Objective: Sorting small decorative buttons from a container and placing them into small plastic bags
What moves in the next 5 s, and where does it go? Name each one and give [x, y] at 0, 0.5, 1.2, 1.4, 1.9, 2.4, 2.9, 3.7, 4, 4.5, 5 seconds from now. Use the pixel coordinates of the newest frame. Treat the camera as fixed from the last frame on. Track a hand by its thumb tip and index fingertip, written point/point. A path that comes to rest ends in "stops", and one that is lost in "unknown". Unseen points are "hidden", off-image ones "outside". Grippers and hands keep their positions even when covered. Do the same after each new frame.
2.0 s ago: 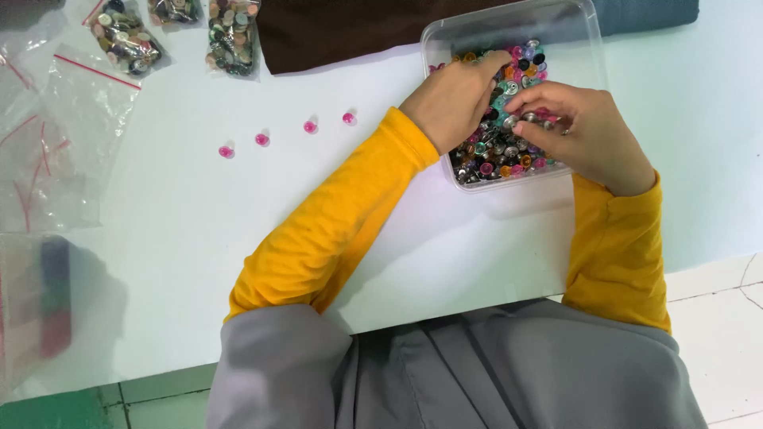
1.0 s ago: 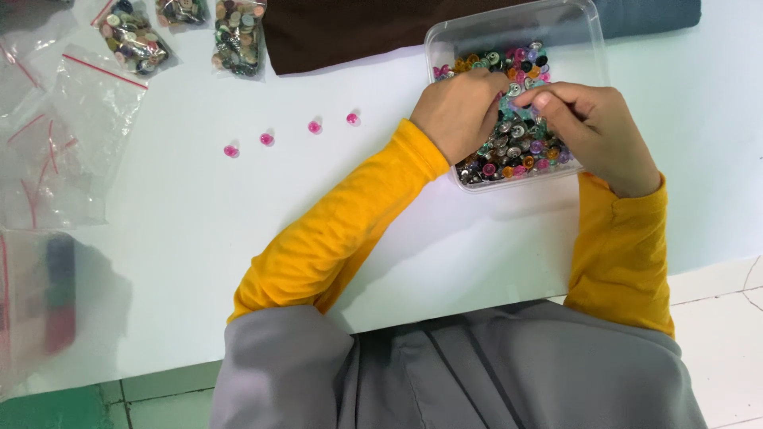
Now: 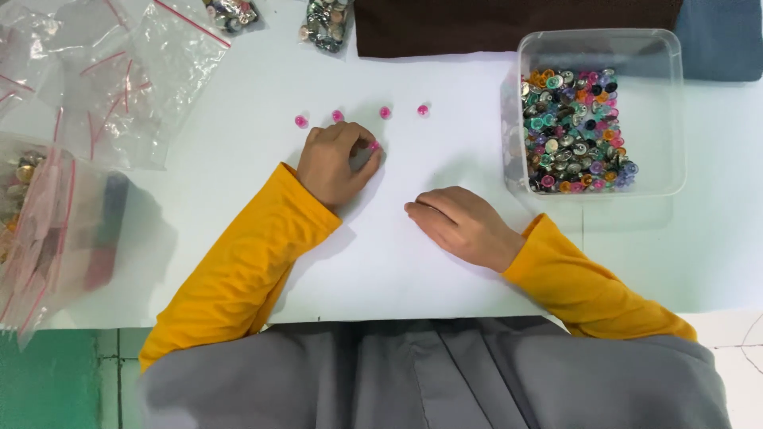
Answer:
pink button: [374, 145] [385, 129] [385, 127] stops
pink button: [526, 121] [426, 131] [424, 123] stops
pink button: hidden hidden hidden hidden hidden hidden hidden hidden [534, 98] [307, 145] [297, 132]
pink button: hidden hidden hidden hidden hidden hidden hidden hidden [543, 124] [361, 166] [348, 130]
left hand: [376, 149]/[371, 143] [386, 136]/[377, 124] [382, 137]/[377, 125] [383, 141]/[379, 128] [476, 185]/[481, 172] [556, 121]/[569, 124] [548, 118]/[564, 119] [601, 94]/[606, 77] [536, 106]/[540, 89] [311, 148]/[308, 137] [301, 139]/[295, 122]
right hand: [413, 208]/[411, 211] [414, 134]/[420, 122] [424, 129]/[422, 122] [422, 132]/[426, 115] [535, 138]/[524, 126] [610, 126]/[602, 78] [592, 118]/[588, 112] [614, 88]/[612, 78] [562, 120]/[558, 113] [358, 170]/[352, 162] [335, 134]/[329, 121]

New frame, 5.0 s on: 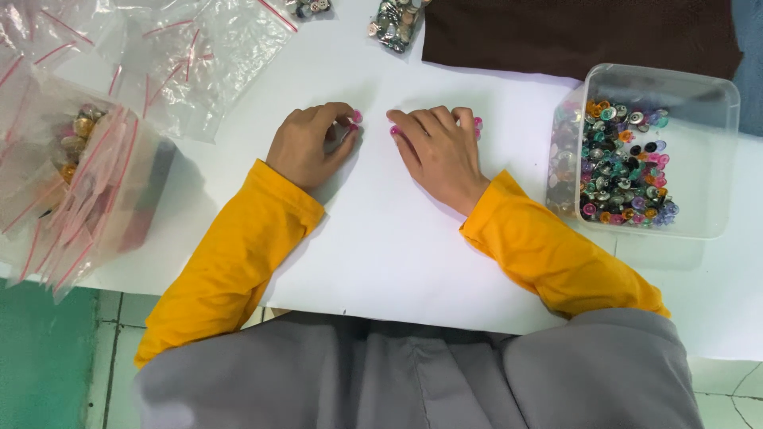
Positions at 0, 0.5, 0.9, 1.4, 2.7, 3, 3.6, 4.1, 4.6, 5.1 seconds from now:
pink button: hidden hidden hidden hidden hidden hidden hidden [481, 145] [307, 118] [306, 111]
pink button: hidden hidden hidden hidden hidden hidden hidden [540, 167] [349, 125] [322, 113]
left hand: [356, 133]/[353, 115] [361, 125]/[355, 105] [364, 124]/[357, 107] [401, 103]/[388, 71] [594, 140]/[607, 149] [610, 162]/[618, 160] [621, 185]/[647, 138] [473, 151]/[476, 145] [306, 133]/[309, 116] [319, 127]/[314, 96]
right hand: [395, 132]/[390, 119] [387, 120]/[389, 108] [387, 117]/[393, 106] [407, 125]/[420, 106] [669, 137]/[658, 116] [672, 138]/[657, 121] [685, 128]/[672, 115] [549, 164]/[551, 158] [355, 125]/[341, 118] [337, 110]/[325, 88]

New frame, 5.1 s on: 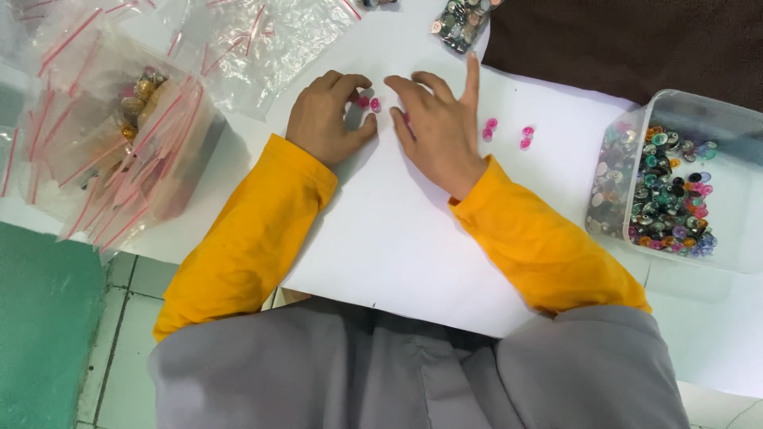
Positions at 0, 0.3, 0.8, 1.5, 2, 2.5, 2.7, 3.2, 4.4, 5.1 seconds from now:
small clear zip bag: hidden hidden hidden hidden hidden hidden [309, 87] [338, 111] [291, 74] [331, 131]
left hand: [371, 118]/[370, 87] [381, 110]/[381, 96] [364, 96]/[355, 69] [287, 86]/[297, 84] [297, 92]/[298, 67] [335, 74]/[260, 25] [367, 95]/[289, 37] [374, 110]/[335, 67] [309, 78]/[290, 25] [336, 131]/[360, 81]
right hand: [395, 104]/[388, 80] [449, 135]/[449, 128] [433, 116]/[438, 107] [293, 70]/[276, 27] [269, 27]/[278, 21] outside [334, 73]/[329, 45] [352, 108]/[350, 98] [375, 115]/[349, 114] [360, 93]/[339, 84]

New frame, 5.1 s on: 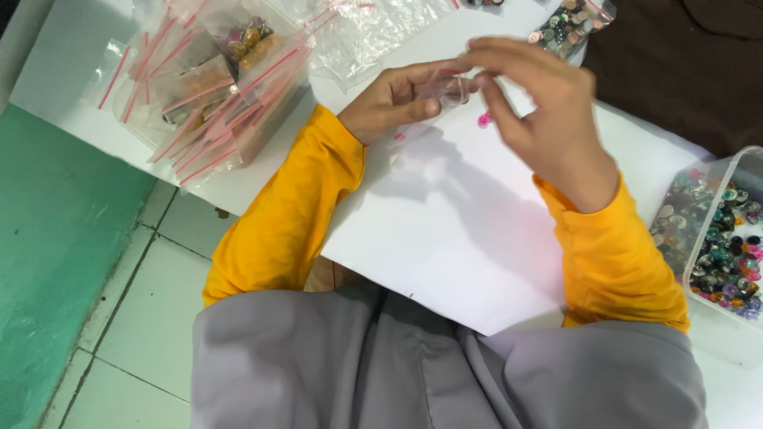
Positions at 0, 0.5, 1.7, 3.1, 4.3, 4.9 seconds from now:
small clear zip bag: [427, 110] [404, 72] [409, 95] [436, 105] [523, 114] [532, 142]
left hand: [438, 109]/[467, 67] [397, 49]/[434, 14] [405, 76]/[454, 50] [438, 62]/[479, 69] [534, 75]/[579, 87] [545, 120]/[588, 131]
right hand: [479, 75]/[462, 62] [487, 117]/[476, 123] [520, 98]/[518, 67] [553, 162]/[555, 130] [594, 173]/[598, 136] [626, 123]/[625, 112]

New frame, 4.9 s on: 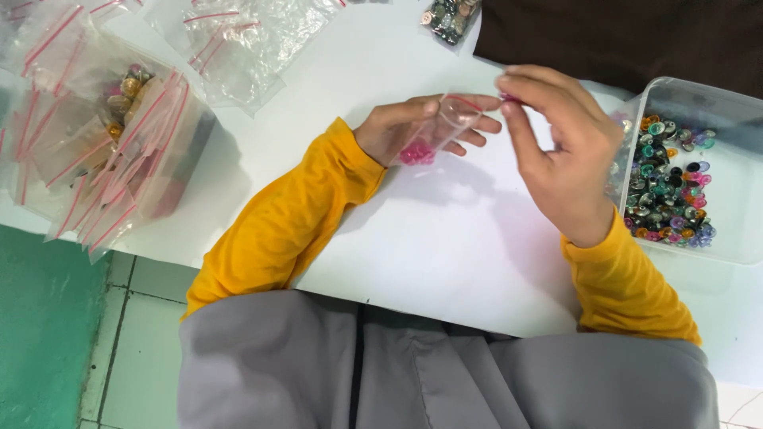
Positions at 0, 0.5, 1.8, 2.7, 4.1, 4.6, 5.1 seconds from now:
small clear zip bag: [436, 129] [431, 121] [489, 66] [476, 88] [483, 92] [484, 95] [476, 89]
left hand: [436, 106]/[491, 104] [425, 87]/[483, 90] [451, 115]/[447, 106] [453, 131]/[444, 125] [460, 133]/[461, 127] [461, 140]/[462, 130] [464, 131]/[460, 129]
right hand: [506, 94]/[500, 84] [473, 103]/[476, 63] [456, 116]/[460, 97] [454, 117]/[450, 102] [466, 113]/[476, 80] [468, 121]/[472, 87] [463, 121]/[482, 87]

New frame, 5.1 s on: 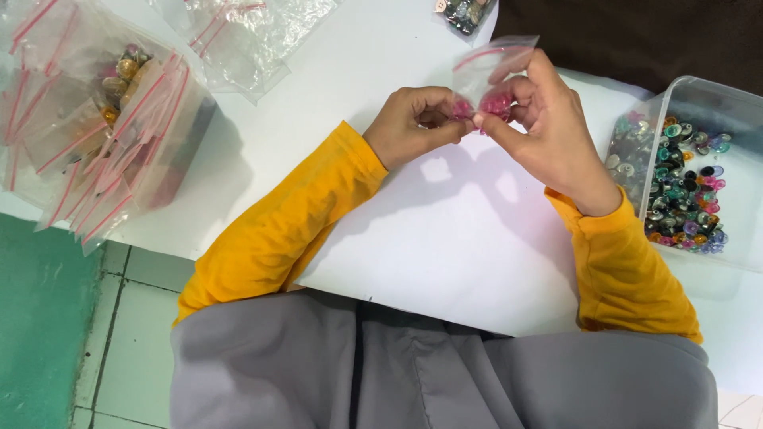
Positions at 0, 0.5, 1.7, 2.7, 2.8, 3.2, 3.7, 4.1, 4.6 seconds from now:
small clear zip bag: [489, 83] [472, 67] [485, 79] [477, 74] [481, 73] [474, 74] [469, 89] [437, 131] [427, 140]
left hand: [474, 127]/[470, 125] [455, 117]/[463, 108] [470, 104]/[481, 91] [459, 98]/[469, 77] [459, 101]/[465, 83] [451, 102]/[453, 98] [444, 112]/[450, 104] [422, 144]/[431, 140] [423, 106]/[426, 111]
right hand: [474, 117]/[495, 81] [468, 122]/[486, 68] [494, 81]/[489, 87] [475, 96]/[491, 75] [477, 96]/[493, 76] [470, 101]/[476, 82] [470, 95]/[466, 90] [464, 100]/[458, 101] [453, 108]/[450, 115]

